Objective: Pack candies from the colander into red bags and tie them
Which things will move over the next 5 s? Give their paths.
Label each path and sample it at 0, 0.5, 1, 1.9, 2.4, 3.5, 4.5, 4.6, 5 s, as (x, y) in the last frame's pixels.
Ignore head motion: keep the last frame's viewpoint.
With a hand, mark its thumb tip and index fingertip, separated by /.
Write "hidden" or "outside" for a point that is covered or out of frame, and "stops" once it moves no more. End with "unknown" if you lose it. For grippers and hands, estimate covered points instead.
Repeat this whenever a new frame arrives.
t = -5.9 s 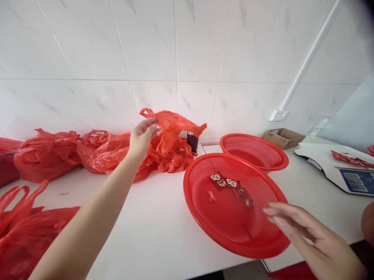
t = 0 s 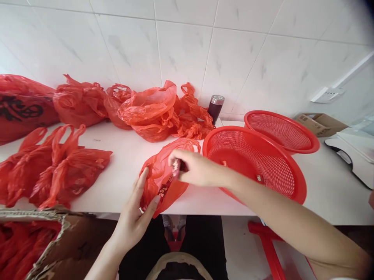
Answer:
red plastic bag: (167, 176) (167, 175) (167, 176) (163, 176) (158, 178) (151, 153) (142, 167) (134, 167) (158, 161)
bunch of dark red wrapped candies: (178, 166) (172, 177) (172, 177) (172, 177) (172, 177) hidden hidden hidden hidden
small dark wrapped candy: (260, 178) (254, 177) (248, 176) hidden hidden hidden hidden hidden hidden
left hand: (157, 197)/(147, 169) (148, 199)/(135, 172) (153, 198)/(139, 171) (140, 197)/(123, 174) (129, 192)/(119, 177) (39, 52)/(76, 90) (148, 107)/(147, 130) (149, 119)/(151, 134) (141, 137)/(156, 136)
right hand: (178, 177)/(171, 171) (203, 155)/(194, 154) (245, 176)/(240, 164) (183, 174)/(169, 176) (193, 166)/(201, 164) (204, 102)/(206, 97) (155, 113)/(159, 111) (148, 136)/(150, 124) (162, 123)/(156, 113)

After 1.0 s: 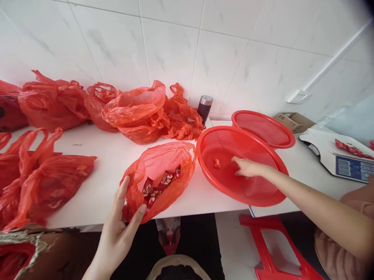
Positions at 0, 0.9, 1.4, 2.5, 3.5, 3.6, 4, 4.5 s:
red plastic bag: (159, 179) (155, 180) (149, 182) (141, 156) (132, 172) (124, 174) (149, 164) (141, 172)
left hand: (145, 203)/(128, 177) (131, 205)/(110, 182) (117, 200)/(105, 185) outside/(49, 89) (136, 108)/(136, 132) (139, 121)/(141, 136) (130, 140)/(147, 139) (141, 148)/(163, 129)
right hand: (234, 174)/(229, 162) (175, 176)/(161, 180) (186, 167)/(193, 164) (194, 103)/(196, 98) (145, 115)/(149, 112) (139, 139)/(140, 126) (152, 125)/(145, 115) (167, 141)/(162, 144)

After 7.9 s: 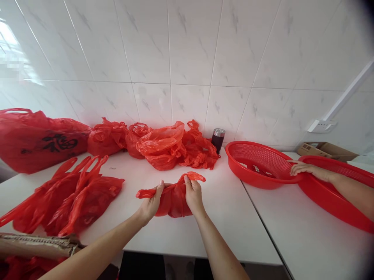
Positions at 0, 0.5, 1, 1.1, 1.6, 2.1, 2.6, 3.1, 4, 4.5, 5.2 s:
red plastic bag: (174, 200) (163, 205) (156, 207) (141, 205) (106, 205) (107, 199) stops
red plastic bag: hidden hidden hidden hidden hidden (198, 151) (198, 151) (198, 149) (193, 159) (213, 177) (179, 202)
left hand: (166, 182)/(175, 185) (146, 187)/(150, 189) (153, 199)/(148, 205) (141, 191)/(136, 198) (108, 191)/(107, 190) (104, 201)/(107, 185) (136, 221)/(140, 205) (181, 212)/(184, 193) (183, 170)/(186, 164) (148, 184)/(147, 186) (181, 197)/(179, 205)
right hand: (186, 176)/(183, 188) (172, 180)/(178, 192) (165, 182)/(165, 188) (173, 181)/(170, 182) (175, 191)/(174, 196) (174, 193)/(173, 198) (175, 192)/(172, 197) (200, 145)/(201, 142) (199, 165)/(199, 158) (230, 181)/(229, 179) (188, 208)/(179, 206)

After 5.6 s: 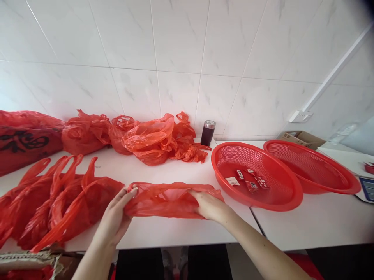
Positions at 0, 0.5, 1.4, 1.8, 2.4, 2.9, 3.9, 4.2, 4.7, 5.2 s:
red plastic bag: (169, 201) (180, 207) (181, 201) (177, 203) (176, 219) (184, 206) (190, 196) (190, 195) (189, 196) (185, 196)
white and red candy packet: (233, 180) (233, 180) (233, 180) (233, 180) (233, 180) (230, 181) (196, 196) stops
bunch of red and white candy packets: (245, 173) (245, 173) (245, 173) (245, 173) (245, 173) (245, 173) (245, 173) (237, 172) (233, 155) (180, 197)
left hand: (133, 190)/(130, 189) (163, 200)/(169, 201) (144, 211)/(149, 180) (154, 205)/(146, 198) (149, 225)/(153, 219) (162, 211)/(158, 191) (171, 206)/(165, 187) (169, 207)/(163, 187) (160, 208)/(156, 196) (162, 206)/(158, 192)
right hand: (197, 209)/(188, 192) (203, 216)/(188, 193) (193, 200)/(196, 185) (190, 205)/(193, 190) (198, 210)/(187, 189) (232, 186)/(222, 175) (237, 170)/(239, 156) (237, 178)/(235, 171) (235, 158)/(230, 156) (192, 188)/(186, 182)

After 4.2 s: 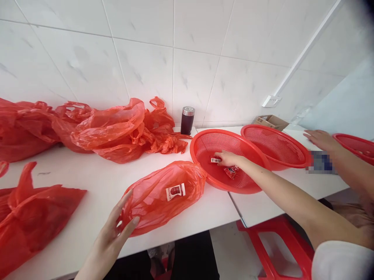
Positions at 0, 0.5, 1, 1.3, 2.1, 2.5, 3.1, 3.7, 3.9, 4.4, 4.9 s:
red plastic bag: (164, 197) (164, 196) (160, 196) (162, 196) (163, 195) (153, 202) (133, 200) (150, 189) (155, 191) (122, 217) (110, 234)
bunch of red and white candy packets: (217, 160) (210, 145) (153, 199) (153, 199) (153, 199) (153, 199) hidden hidden hidden hidden hidden
bunch of red patterned candy packets: (232, 171) (232, 171) (232, 171) (232, 171) (202, 154) (173, 185) hidden hidden hidden hidden hidden
left hand: (139, 215)/(132, 191) (127, 217)/(126, 202) (130, 215)/(127, 197) (129, 218)/(125, 198) (131, 215)/(128, 198) (113, 225)/(110, 205) (27, 194)/outside (75, 165)/(78, 159) unknown
right hand: (216, 166)/(214, 159) (213, 147)/(208, 145) (169, 185)/(161, 180) (217, 165)/(212, 152) (198, 163)/(195, 155) (178, 184)/(173, 180) (197, 147)/(195, 149) (190, 129)/(185, 134) (191, 129)/(187, 130) (155, 135)/(153, 129) (120, 166)/(130, 162)

